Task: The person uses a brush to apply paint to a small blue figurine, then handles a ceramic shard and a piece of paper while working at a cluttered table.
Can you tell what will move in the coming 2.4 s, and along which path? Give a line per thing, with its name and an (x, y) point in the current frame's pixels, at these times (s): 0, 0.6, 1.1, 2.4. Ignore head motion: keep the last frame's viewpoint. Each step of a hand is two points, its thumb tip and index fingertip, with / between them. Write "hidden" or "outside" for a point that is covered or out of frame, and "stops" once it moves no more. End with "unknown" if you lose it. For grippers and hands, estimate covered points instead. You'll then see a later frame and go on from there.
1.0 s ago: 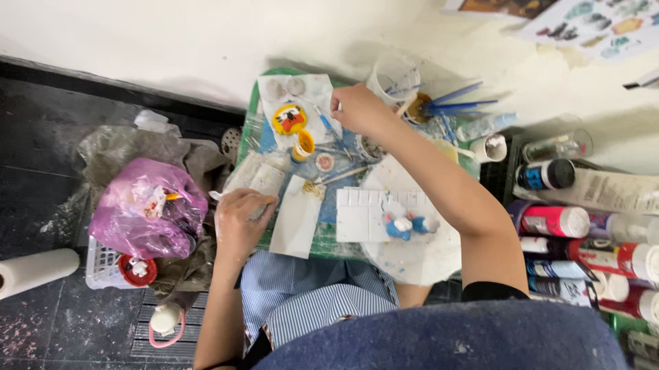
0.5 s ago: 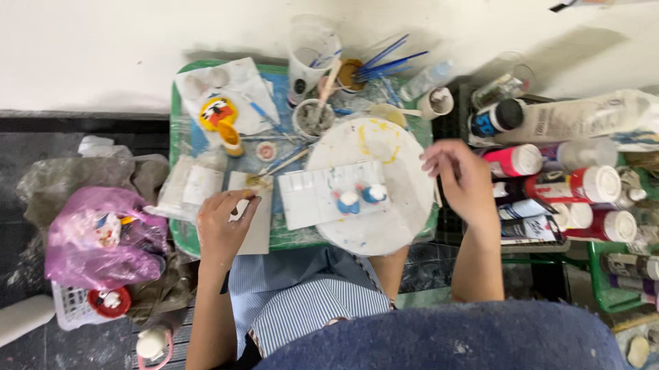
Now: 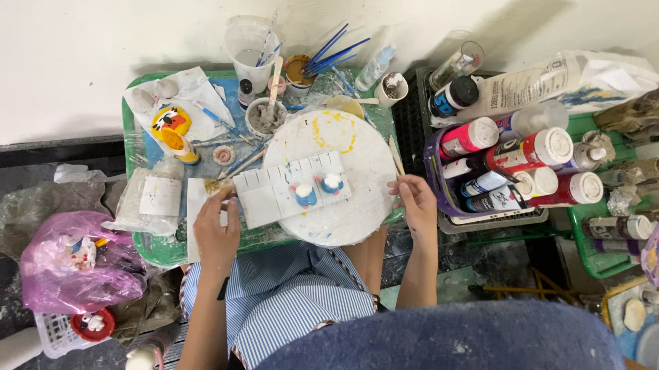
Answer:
white rectangular ceramic tile: (291, 189) (288, 154) (294, 147) (288, 158)
left hand: (231, 199)/(228, 186) (234, 189)/(221, 165) (252, 197)/(247, 175) (251, 211)/(250, 205)
right hand: (404, 184)/(401, 178) (383, 152)/(382, 135) (398, 145)/(389, 132) (316, 168)/(316, 155)

